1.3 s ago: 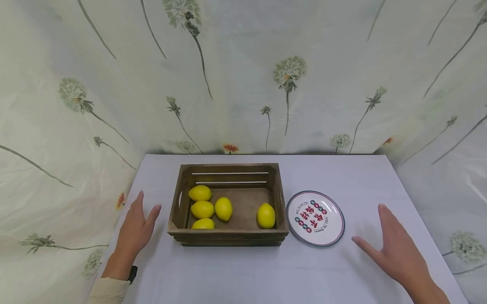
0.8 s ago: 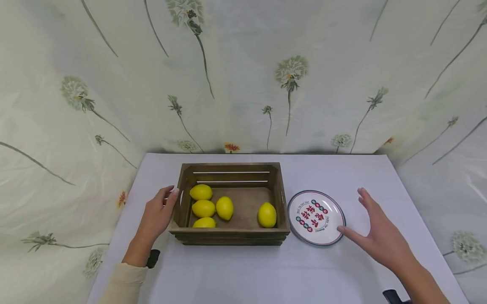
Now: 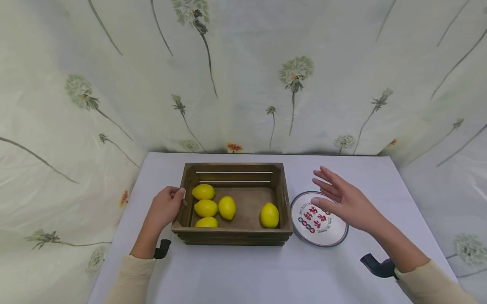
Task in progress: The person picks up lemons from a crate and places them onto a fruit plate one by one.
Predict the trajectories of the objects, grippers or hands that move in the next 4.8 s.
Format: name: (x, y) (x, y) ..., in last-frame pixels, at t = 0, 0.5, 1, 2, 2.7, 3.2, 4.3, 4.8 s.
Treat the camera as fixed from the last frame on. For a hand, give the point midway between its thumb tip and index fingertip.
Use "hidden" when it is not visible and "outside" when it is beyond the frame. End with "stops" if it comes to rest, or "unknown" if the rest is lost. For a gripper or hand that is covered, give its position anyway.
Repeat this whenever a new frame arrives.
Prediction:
yellow lemon: (269, 215) (269, 215) (269, 215) (269, 215) (269, 215) (268, 214) (262, 211) (253, 202)
right hand: (322, 183) (302, 174) (276, 167) (256, 192) (261, 204) (272, 211) (269, 210) (258, 202)

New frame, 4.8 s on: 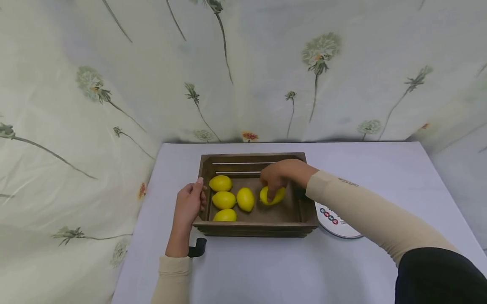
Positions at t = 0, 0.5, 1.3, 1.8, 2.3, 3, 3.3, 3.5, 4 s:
yellow lemon: (272, 194) (261, 196) (253, 182) (253, 180) (259, 184) (273, 194) (282, 197) (291, 194) (315, 192)
right hand: (278, 195) (271, 198) (259, 183) (257, 181) (263, 183) (277, 194) (285, 197) (295, 195) (318, 192)

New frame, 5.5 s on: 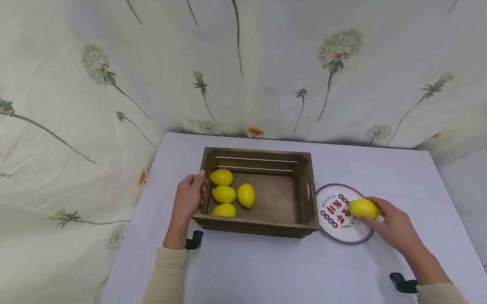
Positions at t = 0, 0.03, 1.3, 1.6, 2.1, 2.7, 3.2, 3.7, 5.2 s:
right hand: (367, 206) (367, 206) (368, 211) (369, 202) (355, 184) (301, 170) (264, 170) (252, 190) (250, 196)

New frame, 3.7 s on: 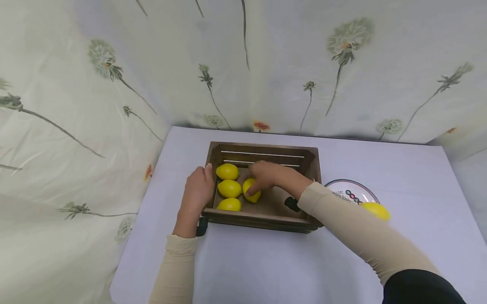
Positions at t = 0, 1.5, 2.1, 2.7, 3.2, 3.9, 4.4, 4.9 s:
yellow lemon: (251, 190) (248, 193) (251, 182) (285, 175) (342, 175) (372, 184) (371, 190) (369, 191)
right hand: (258, 186) (256, 191) (259, 183) (292, 175) (347, 177) (374, 185) (372, 189) (370, 191)

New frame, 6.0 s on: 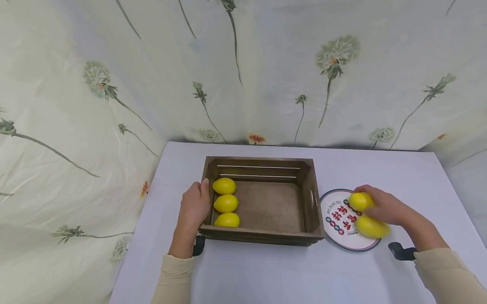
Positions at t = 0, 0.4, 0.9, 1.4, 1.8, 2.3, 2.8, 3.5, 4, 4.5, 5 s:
right hand: (363, 202) (362, 202) (362, 200) (361, 191) (359, 187) (354, 183) (349, 184) (337, 185) (325, 188) (316, 191) (307, 193)

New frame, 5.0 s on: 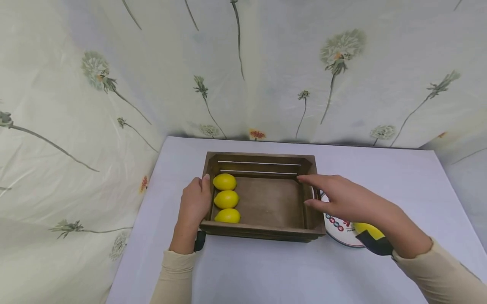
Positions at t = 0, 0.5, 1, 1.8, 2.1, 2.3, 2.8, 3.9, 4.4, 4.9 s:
right hand: (310, 190) (300, 195) (292, 198) (276, 200) (268, 198) (263, 200) (252, 207) (237, 212) stops

